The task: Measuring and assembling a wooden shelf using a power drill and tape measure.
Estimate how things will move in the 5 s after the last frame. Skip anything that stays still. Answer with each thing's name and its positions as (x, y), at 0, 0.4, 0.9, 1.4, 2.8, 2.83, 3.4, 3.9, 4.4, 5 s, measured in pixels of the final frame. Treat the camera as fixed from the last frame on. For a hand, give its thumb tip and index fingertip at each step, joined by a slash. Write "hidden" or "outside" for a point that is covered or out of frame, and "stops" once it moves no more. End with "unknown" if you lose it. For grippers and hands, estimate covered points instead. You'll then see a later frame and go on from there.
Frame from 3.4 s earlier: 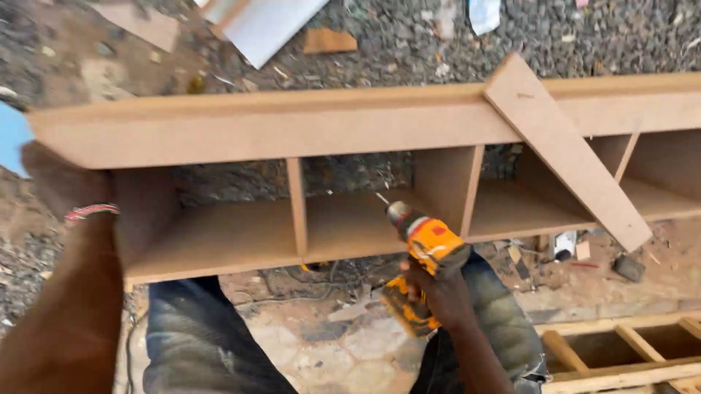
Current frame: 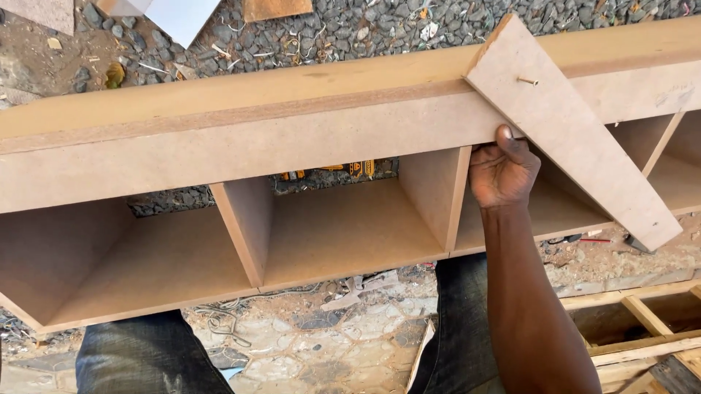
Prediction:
orange and black cordless drill: (329, 171) (329, 171) (331, 178) (333, 185) (349, 233) (349, 232) (350, 233) (350, 232) (343, 226) (345, 218)
right hand: (502, 130)/(508, 107) (498, 143)/(498, 145) (309, 204)/(303, 175) (326, 200)/(320, 173) (342, 250)/(332, 220) (343, 249)/(334, 218) (338, 258)/(334, 226) (334, 246)/(324, 220) (324, 246)/(320, 207) (328, 236)/(323, 206)

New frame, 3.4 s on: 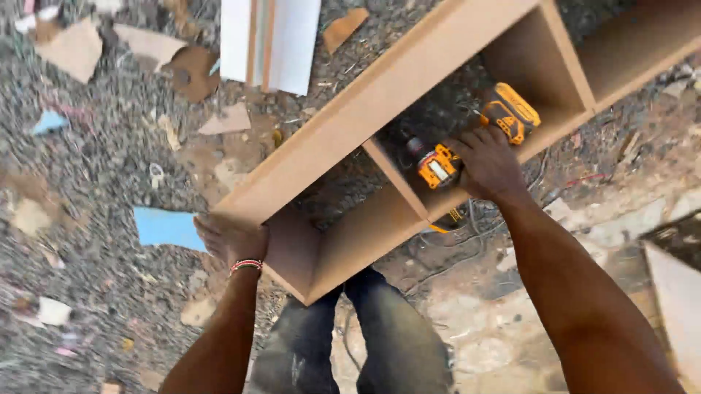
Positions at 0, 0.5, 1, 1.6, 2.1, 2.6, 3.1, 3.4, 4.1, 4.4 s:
orange and black cordless drill: (473, 142) (473, 139) (466, 144) (466, 139) (472, 136) (466, 144) (472, 133) (442, 198) (391, 213) (380, 221)
left hand: (259, 226)/(200, 217) (322, 173)/(278, 126) (323, 172)/(266, 129) (313, 168)/(261, 122) (317, 165)/(258, 119) (320, 174)/(268, 122) (389, 92)/(366, 25) (501, 44)/outside (450, 83)/(439, 36) (468, 74)/(440, 46)
right hand: (474, 168)/(456, 142) (464, 153)/(444, 136) (456, 165)/(438, 137) (456, 155)/(439, 134) (465, 152)/(452, 140) (452, 158)/(445, 151) (435, 142)/(447, 118) (415, 216)/(433, 173) (370, 227)/(400, 218) (370, 211)/(358, 221)

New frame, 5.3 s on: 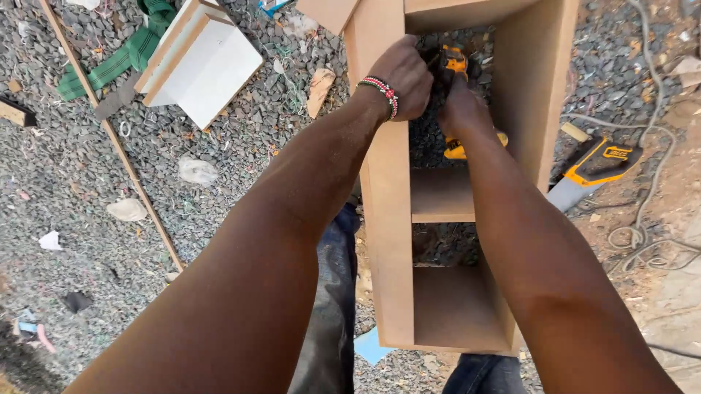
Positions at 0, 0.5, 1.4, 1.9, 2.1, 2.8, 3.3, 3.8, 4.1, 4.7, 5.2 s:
orange and black cordless drill: (460, 101) (428, 98) (428, 98) (424, 96) (422, 96) (433, 98) (433, 98) (433, 98) (434, 94) (452, 110) (530, 68)
right hand: (449, 109)/(456, 83) (409, 139)/(402, 120) (393, 129)/(387, 123) (416, 92)/(424, 92) (413, 96)/(427, 96) (411, 118)/(407, 97) (398, 136)/(389, 130) (405, 135)/(394, 132) (423, 102)/(444, 96) (438, 96)/(459, 79) (505, 83)/(506, 108)

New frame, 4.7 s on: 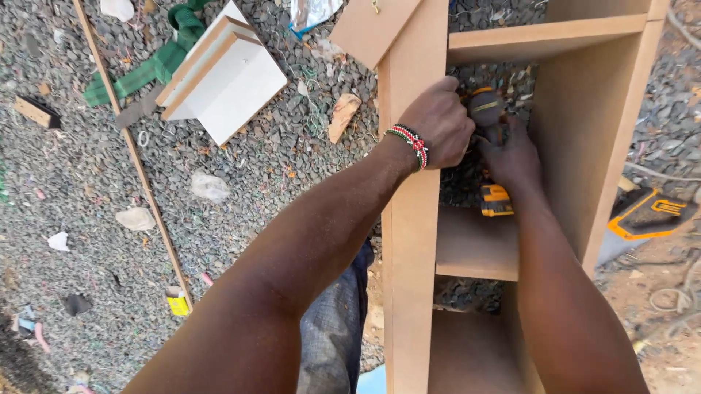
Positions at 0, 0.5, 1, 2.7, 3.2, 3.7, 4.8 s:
orange and black cordless drill: (491, 148) (616, 122) (563, 54) (572, 11) (554, 23) (537, 34) hidden
right hand: (476, 132)/(498, 115) (579, 136)/(577, 163) (452, 11)/(504, 56) (574, 2)/outside unknown

